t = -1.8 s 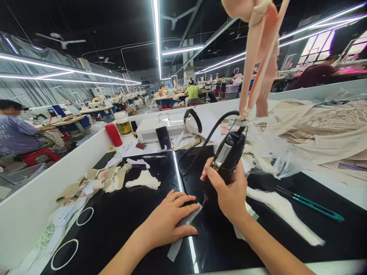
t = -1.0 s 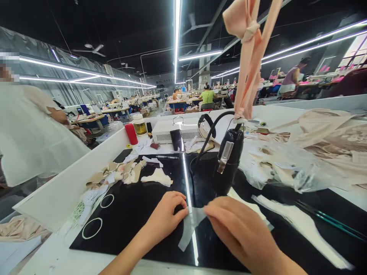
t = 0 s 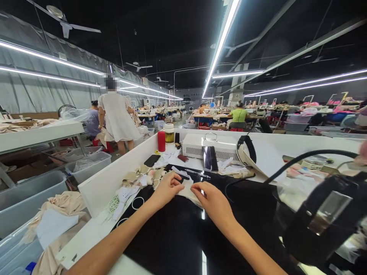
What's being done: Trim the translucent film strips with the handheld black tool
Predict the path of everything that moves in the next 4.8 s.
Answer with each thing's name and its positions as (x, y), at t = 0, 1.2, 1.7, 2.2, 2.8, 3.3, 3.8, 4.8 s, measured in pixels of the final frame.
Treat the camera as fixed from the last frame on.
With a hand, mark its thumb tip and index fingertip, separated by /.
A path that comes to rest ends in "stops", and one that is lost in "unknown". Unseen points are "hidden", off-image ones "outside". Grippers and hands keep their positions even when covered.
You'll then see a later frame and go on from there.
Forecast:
translucent film strip: hidden hidden hidden hidden outside outside (343, 261) outside
left hand: (186, 185)/(182, 181) (189, 194)/(189, 194) (246, 274)/(241, 262) outside outside outside outside outside
right hand: (194, 189)/(191, 193) (201, 226)/(196, 215) unknown

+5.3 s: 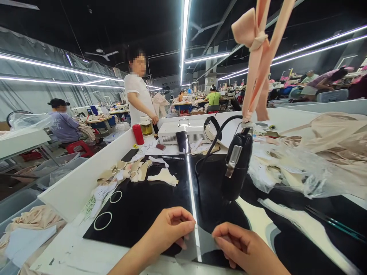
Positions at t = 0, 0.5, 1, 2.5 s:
translucent film strip: (201, 244) (187, 233) (181, 230) (193, 226)
left hand: (200, 223)/(194, 227) (185, 216)/(179, 219) (179, 214)/(180, 214) (175, 222)/(181, 215)
right hand: (212, 236)/(214, 246) (205, 235)/(206, 245) (208, 232)/(202, 242) (318, 202)/(313, 208)

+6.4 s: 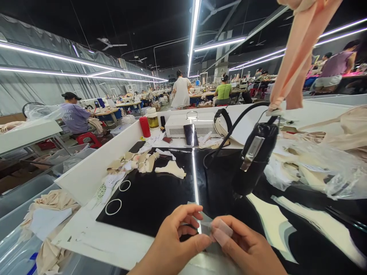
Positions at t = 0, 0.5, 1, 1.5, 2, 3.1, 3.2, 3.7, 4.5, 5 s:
black handheld tool: (255, 159) (255, 159) (255, 159) (255, 159) (255, 159) (255, 159) (255, 159) (255, 159) (224, 159) (215, 160)
translucent film strip: (202, 222) (202, 222) (202, 222) (197, 217) (196, 218) (198, 214) (197, 214) (201, 216) (205, 221) (205, 221)
translucent film strip: (211, 233) (202, 243) (198, 220) (197, 218) (197, 219) (199, 217) (198, 217) (202, 217) (206, 221) (206, 222)
left hand: (211, 244)/(206, 214) (210, 231)/(203, 240) (198, 216)/(196, 208) (189, 215)/(188, 220) (189, 216)/(187, 222) (201, 222)/(200, 218) (202, 221)/(200, 218) (206, 226)/(199, 218) (208, 232)/(199, 221) (209, 233)/(200, 221)

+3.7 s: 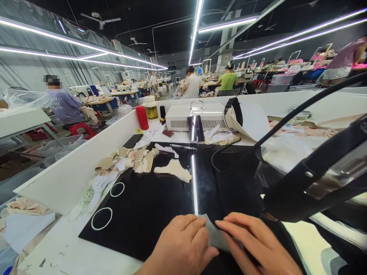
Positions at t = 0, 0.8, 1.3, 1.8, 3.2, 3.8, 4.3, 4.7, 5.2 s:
black handheld tool: (321, 177) (274, 174) (254, 173) (247, 173) outside outside outside stops
translucent film strip: (214, 235) (219, 240) (218, 240) (217, 240) (218, 240) (236, 252) (236, 250) (236, 251) (239, 253)
left hand: (222, 253)/(209, 235) (224, 259)/(209, 237) (224, 258)/(209, 237) (224, 258)/(211, 235) (218, 250)/(215, 236) (234, 249)/(229, 258) (233, 247)/(232, 259) (231, 247)/(238, 255) (241, 251)/(234, 261)
right hand: (233, 238)/(219, 226) (240, 185)/(248, 160) (225, 180)/(234, 163) (220, 179)/(228, 161) (325, 233)/(302, 189) (310, 227)/(298, 190) (312, 241)/(300, 199) (312, 237)/(298, 199) (309, 236)/(297, 209)

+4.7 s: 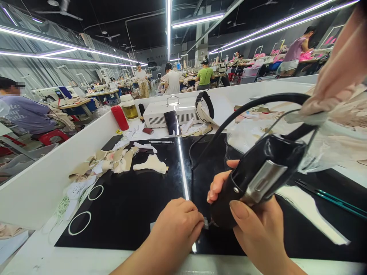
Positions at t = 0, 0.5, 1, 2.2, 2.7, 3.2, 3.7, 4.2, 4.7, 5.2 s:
black handheld tool: (256, 180) (257, 180) (260, 177) (258, 181) (222, 171) (170, 172) (170, 175) (172, 179) (207, 160) (201, 160)
translucent film strip: (205, 223) (206, 224) (206, 224) (206, 224) (177, 216) (172, 224) (169, 226) (168, 228) (176, 217) (181, 219)
left hand: (201, 221)/(206, 225) (206, 221)/(203, 231) (205, 221)/(202, 231) (205, 226)/(205, 232) (155, 231)/(159, 217) (154, 234)/(158, 221) (147, 229)/(155, 224) (149, 231)/(159, 225) (163, 218)/(172, 206) (171, 236)/(180, 207)
right hand: (230, 194)/(229, 170) (229, 193)/(227, 177) (232, 188)/(234, 165) (228, 192)/(227, 187) (184, 193)/(192, 179) (146, 191)/(158, 178) (147, 190)/(157, 174) (147, 195)/(158, 175) (179, 169)/(191, 156) (175, 171)/(186, 158)

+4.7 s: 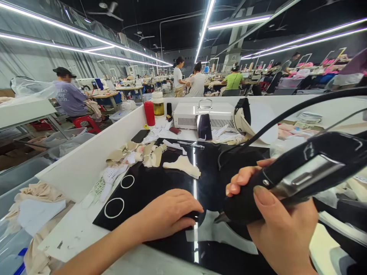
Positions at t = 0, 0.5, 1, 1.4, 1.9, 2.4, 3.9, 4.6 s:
black handheld tool: (298, 179) (285, 176) (275, 177) (280, 186) (268, 193) (307, 184) (305, 192) (343, 224)
translucent film strip: (213, 229) (217, 232) (216, 232) (213, 236) (202, 238) (213, 223) (209, 233) (208, 235)
left hand: (197, 225)/(207, 215) (204, 247)/(217, 218) (202, 261)/(219, 218) (201, 274)/(221, 214) outside/(224, 214) (199, 245)/(198, 232) outside/(225, 224) outside/(226, 227)
right hand: (248, 180)/(259, 167) (239, 181)/(248, 169) (236, 182)/(245, 170) (233, 190)/(240, 174) (225, 201)/(230, 182) (264, 188)/(271, 171) (253, 196)/(260, 181) (282, 226)/(273, 199)

